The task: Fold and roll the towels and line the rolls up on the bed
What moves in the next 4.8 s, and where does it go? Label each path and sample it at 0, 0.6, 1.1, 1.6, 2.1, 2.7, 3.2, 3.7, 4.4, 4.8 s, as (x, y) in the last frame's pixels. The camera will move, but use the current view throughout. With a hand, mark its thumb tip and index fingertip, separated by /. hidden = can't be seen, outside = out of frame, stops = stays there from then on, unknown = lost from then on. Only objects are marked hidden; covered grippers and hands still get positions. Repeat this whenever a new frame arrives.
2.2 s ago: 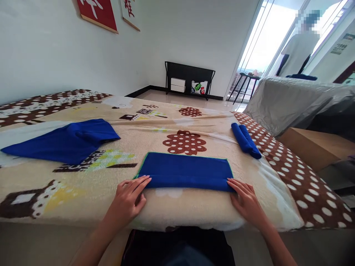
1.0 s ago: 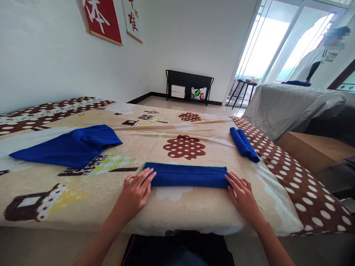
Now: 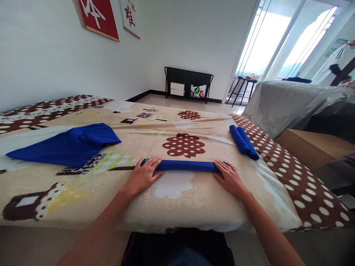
blue towel with green trim: (186, 166) (197, 153) (213, 143) (221, 135) (224, 135) (226, 134) (230, 139) stops
plain blue towel: (72, 145) (72, 145) (72, 145) (72, 145) (72, 145) (72, 145) (70, 143) (104, 160) (158, 181) (191, 191)
left hand: (162, 172)/(163, 159) (157, 172)/(158, 165) (205, 209)/(201, 197) (203, 203)/(200, 190) (201, 195)/(195, 173) (160, 168)/(161, 163) (103, 150)/(92, 152) (134, 144)/(131, 144) (185, 177)/(176, 184) (162, 168)/(158, 177)
right hand: (215, 173)/(213, 162) (236, 140)/(236, 133) (219, 92)/(218, 60) unknown

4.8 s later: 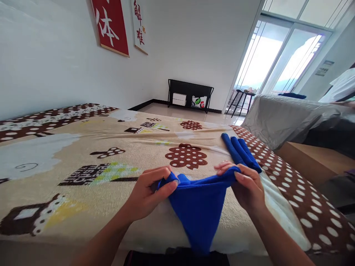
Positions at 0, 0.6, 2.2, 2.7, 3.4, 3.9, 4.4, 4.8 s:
plain blue towel: (200, 207) (186, 197) (170, 187) (169, 189) (167, 190) (165, 181) stops
left hand: (173, 182)/(169, 192) (131, 159)/(136, 153) unknown
right hand: (232, 172)/(226, 178) (241, 174)/(236, 169) (253, 198)/(249, 200) (219, 161)/(221, 158) (220, 158)/(221, 155) (213, 153)/(215, 149) (189, 161)/(190, 155) (213, 162)/(212, 155)

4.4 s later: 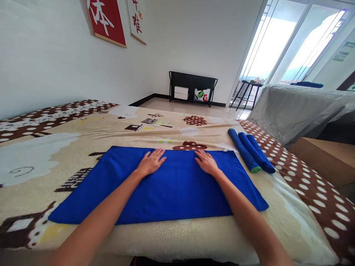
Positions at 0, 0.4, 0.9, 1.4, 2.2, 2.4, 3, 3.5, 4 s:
left hand: (166, 162)/(165, 153) (135, 158)/(132, 151) unknown
right hand: (195, 161)/(196, 154) (221, 162)/(220, 154) (263, 214)/(258, 200) (240, 192)/(235, 183) (241, 192)/(241, 180) (192, 178)/(191, 167) (222, 161)/(223, 153) (229, 167)/(229, 158) (251, 223)/(252, 206)

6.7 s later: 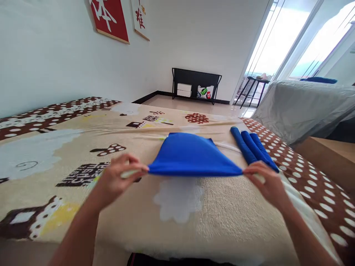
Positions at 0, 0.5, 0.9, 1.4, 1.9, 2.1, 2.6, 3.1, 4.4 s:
plain blue towel: (191, 157) (190, 182) stops
left hand: (144, 170)/(146, 167) (137, 220)/(139, 219) (146, 215)/(138, 217) (143, 216)/(139, 220) (138, 225)/(136, 230) (136, 227)/(135, 229) (162, 207)/(170, 197) (173, 204)/(178, 185) (189, 154)/(187, 147)
right hand: (247, 174)/(244, 173) (241, 226)/(237, 226) (235, 216)/(240, 224) (233, 219)/(239, 227) (239, 226)/(245, 235) (241, 228)/(246, 237) (219, 206)/(216, 192) (210, 204)/(207, 188) (194, 155)/(196, 148)

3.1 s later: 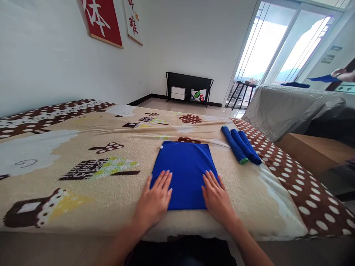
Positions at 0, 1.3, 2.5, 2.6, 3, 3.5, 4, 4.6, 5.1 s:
left hand: (170, 189)/(174, 174) (183, 150)/(182, 143) (135, 214)/(148, 205) (135, 212)/(146, 205) (136, 207)/(142, 206) (140, 204)/(147, 203) (139, 206)/(145, 205) (144, 202)/(150, 196) (167, 204)/(174, 197)
right hand: (202, 188)/(200, 176) (188, 151)/(189, 144) (228, 210)/(220, 202) (229, 207)/(221, 202) (230, 205)/(225, 205) (228, 202)/(219, 198) (228, 203)/(220, 199) (223, 197)/(218, 193) (202, 202)/(197, 196)

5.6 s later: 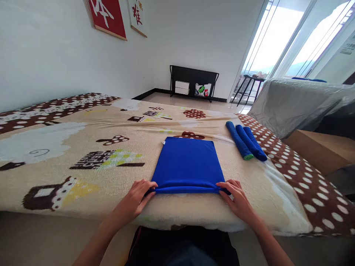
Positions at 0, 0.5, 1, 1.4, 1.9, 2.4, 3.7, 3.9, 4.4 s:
left hand: (154, 192)/(158, 188) (174, 190)/(180, 183) (176, 188)/(180, 176) (182, 185)/(189, 173) (155, 185)/(158, 175) (155, 182)/(157, 179) (174, 189)/(176, 177) (171, 184)/(175, 175) (162, 179)/(165, 169)
right hand: (222, 191)/(217, 187) (204, 191)/(196, 184) (202, 189)/(199, 177) (198, 184)/(193, 175) (223, 187)/(220, 180) (222, 181)/(220, 180) (205, 190)/(205, 178) (206, 186)/(204, 177) (218, 182)/(217, 171)

